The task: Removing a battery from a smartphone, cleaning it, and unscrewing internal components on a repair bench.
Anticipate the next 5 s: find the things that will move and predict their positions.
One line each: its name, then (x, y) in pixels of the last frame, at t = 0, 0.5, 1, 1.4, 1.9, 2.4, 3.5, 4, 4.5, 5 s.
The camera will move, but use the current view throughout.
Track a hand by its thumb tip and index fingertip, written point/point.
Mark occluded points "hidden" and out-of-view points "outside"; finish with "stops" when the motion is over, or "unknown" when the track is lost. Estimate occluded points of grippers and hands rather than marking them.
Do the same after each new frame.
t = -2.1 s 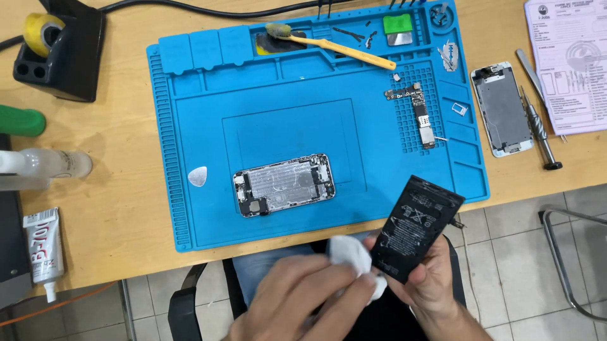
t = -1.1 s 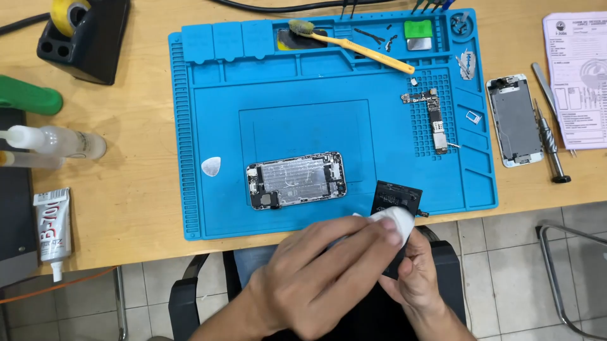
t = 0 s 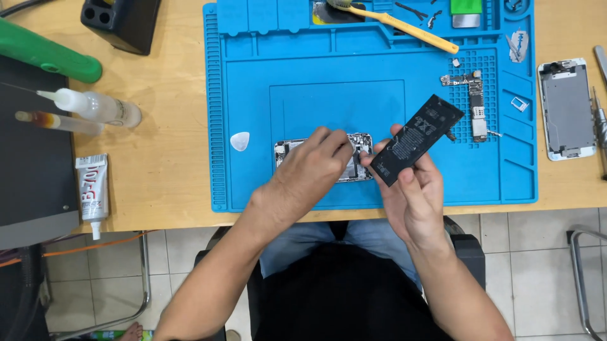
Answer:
black phone battery: (416, 140) (418, 146) (421, 147) (423, 154) (422, 151) (411, 147) (314, 98) stops
white cleaning cloth: hidden (337, 131) (311, 138) (320, 151) (275, 123) (228, 94) (193, 77) stops
open silver phone housing: (334, 158) (334, 158) (334, 158) (334, 158) (334, 158) (334, 158) (334, 158) (334, 158) (334, 158) (327, 169)
translucent plastic pry pick: (240, 141) (240, 141) (240, 141) (240, 141) (240, 141) (240, 141) (244, 144) (377, 98) (548, 40) (527, 45)
left hand: (337, 146)/(346, 146) (319, 139)/(334, 136) (287, 154)/(304, 145) (294, 158)/(312, 148) (339, 139)/(346, 144) (211, 103)/(216, 80) (247, 150)/(237, 142) (491, 59)/(492, 62) (514, 68)/(534, 45) (311, 203)/(300, 142)
right hand: (406, 172)/(396, 133) (407, 173)/(397, 136) (405, 178)/(399, 138) (406, 181)/(401, 139) (402, 183)/(401, 141) (412, 176)/(403, 142) (425, 145)/(427, 119) (526, 200)/(540, 181) (525, 206)/(526, 185) (534, 198)/(541, 180)

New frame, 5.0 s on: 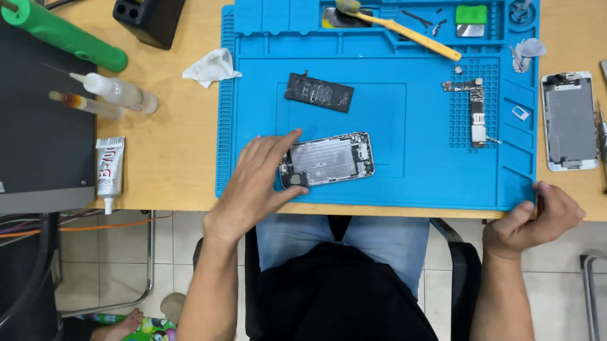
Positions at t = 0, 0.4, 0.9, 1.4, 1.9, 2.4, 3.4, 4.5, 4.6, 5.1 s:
open silver phone housing: (326, 160) (337, 188) (395, 318) outside outside outside (392, 338) outside outside outside
left hand: (309, 192)/(300, 131) (318, 222)/(278, 174) outside/(330, 337) outside outside outside outside outside outside outside
right hand: (531, 202)/(540, 185) (431, 251)/(439, 234) outside/(422, 272) outside/(412, 295) outside/(373, 334) outside/(372, 333) outside outside/(386, 306) outside/(382, 307) outside/(385, 329)

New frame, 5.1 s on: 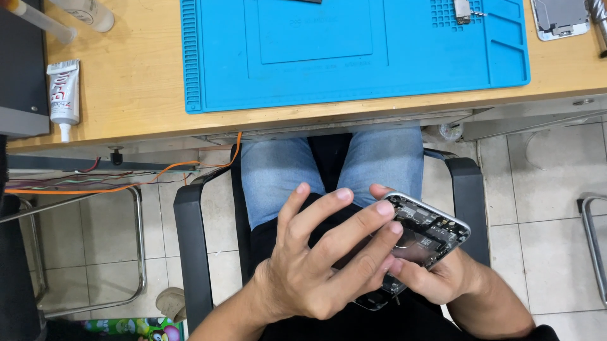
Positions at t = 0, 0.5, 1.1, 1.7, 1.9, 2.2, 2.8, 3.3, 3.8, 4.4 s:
open silver phone housing: (413, 244) (398, 238) (341, 167) (235, 45) (233, 48) (233, 48) (233, 48) (236, 41) (193, 106) (185, 186)
green rotary tool with metal shaft: outside outside outside outside outside outside (200, 157) (372, 186) (374, 217) (319, 243)
left hand: (385, 260)/(396, 229) (352, 236)/(358, 209) (312, 174)/(310, 154) (209, 58)/(196, 38) (168, 35)/(149, 13) outside (235, 98)/(265, 105) (250, 44)/(194, 21) (213, 115)/(191, 73) (155, 220)/(221, 142)
right hand: (394, 262)/(382, 213) (397, 248)/(380, 186) (367, 180)/(360, 147) (442, 96)/(448, 77) (421, 89)/(424, 70) (436, 83)/(431, 74) (328, 184)/(332, 137) (386, 177)/(370, 148) (395, 211)/(369, 177) (317, 261)/(314, 224)

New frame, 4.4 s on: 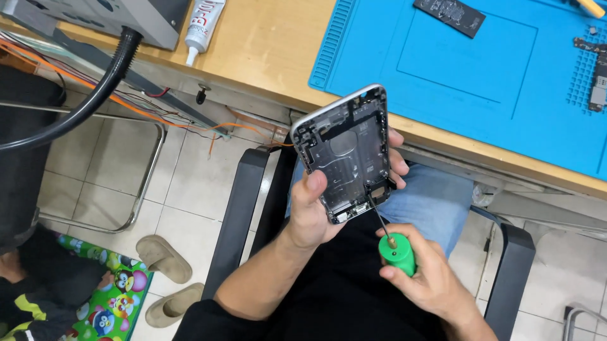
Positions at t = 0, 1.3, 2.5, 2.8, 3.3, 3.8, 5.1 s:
open silver phone housing: (345, 154) (391, 172) (394, 173) (394, 171) (396, 170) (391, 167) (386, 161)
green rotary tool with metal shaft: (397, 254) (464, 240) (469, 237) (470, 236) (471, 234) (466, 234) (459, 229)
left hand: (324, 175)/(385, 128) (374, 164)/(421, 155) (379, 161)/(426, 157) (379, 160)/(426, 157) (379, 159)/(427, 153) (377, 157)/(424, 146) (365, 159)/(417, 136)
right hand: (384, 269)/(383, 234) (443, 252)/(462, 214) (452, 249)/(468, 212) (452, 248)/(469, 212) (450, 249)/(466, 211) (447, 247)/(464, 209) (435, 244)/(457, 205)

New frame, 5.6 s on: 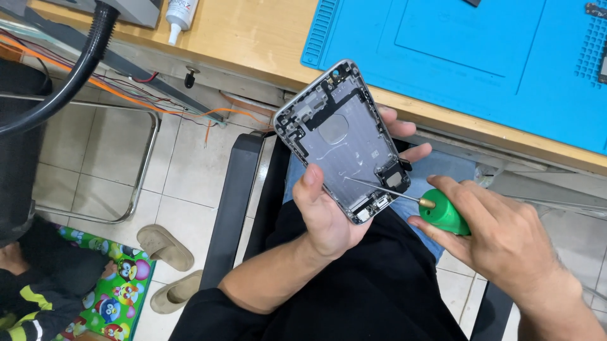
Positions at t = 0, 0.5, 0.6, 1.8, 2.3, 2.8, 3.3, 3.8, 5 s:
open silver phone housing: (342, 142) (345, 142) (346, 141) (343, 141) (346, 141) (344, 136) (348, 136) (330, 139) (250, 183)
green rotary tool with metal shaft: (443, 212) (438, 213) (437, 215) (436, 218) (439, 212) (454, 217) (401, 203) (386, 191) (356, 214)
left hand: (313, 165)/(375, 108) (320, 163)/(378, 109) (322, 163)/(379, 109) (325, 160)/(382, 111) (325, 162)/(386, 111) (319, 142)/(383, 103) (350, 151)/(330, 103) (294, 110)/(267, 65) (205, 190)/(234, 131)
right hand: (416, 225)/(437, 182) (410, 227)/(432, 187) (408, 228)/(431, 187) (408, 231)/(430, 189) (410, 226)/(432, 186) (426, 237)/(442, 191) (394, 182)/(417, 165) (366, 177)/(385, 165) (333, 230)/(348, 197)

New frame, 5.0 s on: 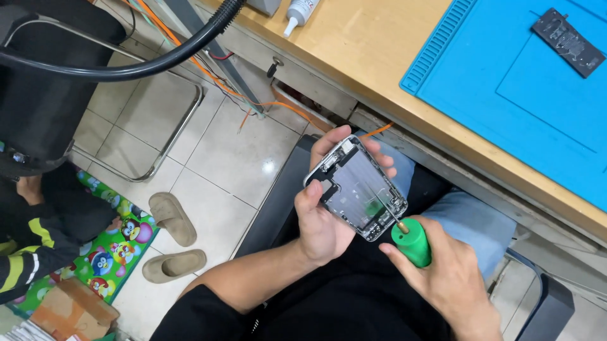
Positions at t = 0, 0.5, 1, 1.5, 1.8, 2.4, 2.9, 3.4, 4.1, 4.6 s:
open silver phone housing: (357, 189) (360, 188) (364, 191) (365, 192) stops
green rotary tool with metal shaft: (413, 243) (401, 237) (405, 236) (405, 241) (404, 241) (406, 244) (408, 250) (408, 249) (414, 248) (419, 249)
left hand: (317, 184)/(348, 135) (329, 186)/(351, 137) (333, 188)/(354, 139) (333, 185)/(356, 139) (336, 185)/(359, 139) (338, 185)/(360, 140) (338, 187)/(359, 142) (339, 185)/(360, 141) (333, 174)/(359, 138) (333, 173)/(361, 140)
right hand: (384, 252)/(407, 225) (377, 247)/(398, 220) (381, 244)/(401, 219) (382, 248)/(403, 224) (381, 250)/(402, 225) (383, 252)/(402, 228) (383, 259)/(404, 234) (384, 256)/(404, 232) (390, 253)/(410, 230) (395, 253)/(415, 235)

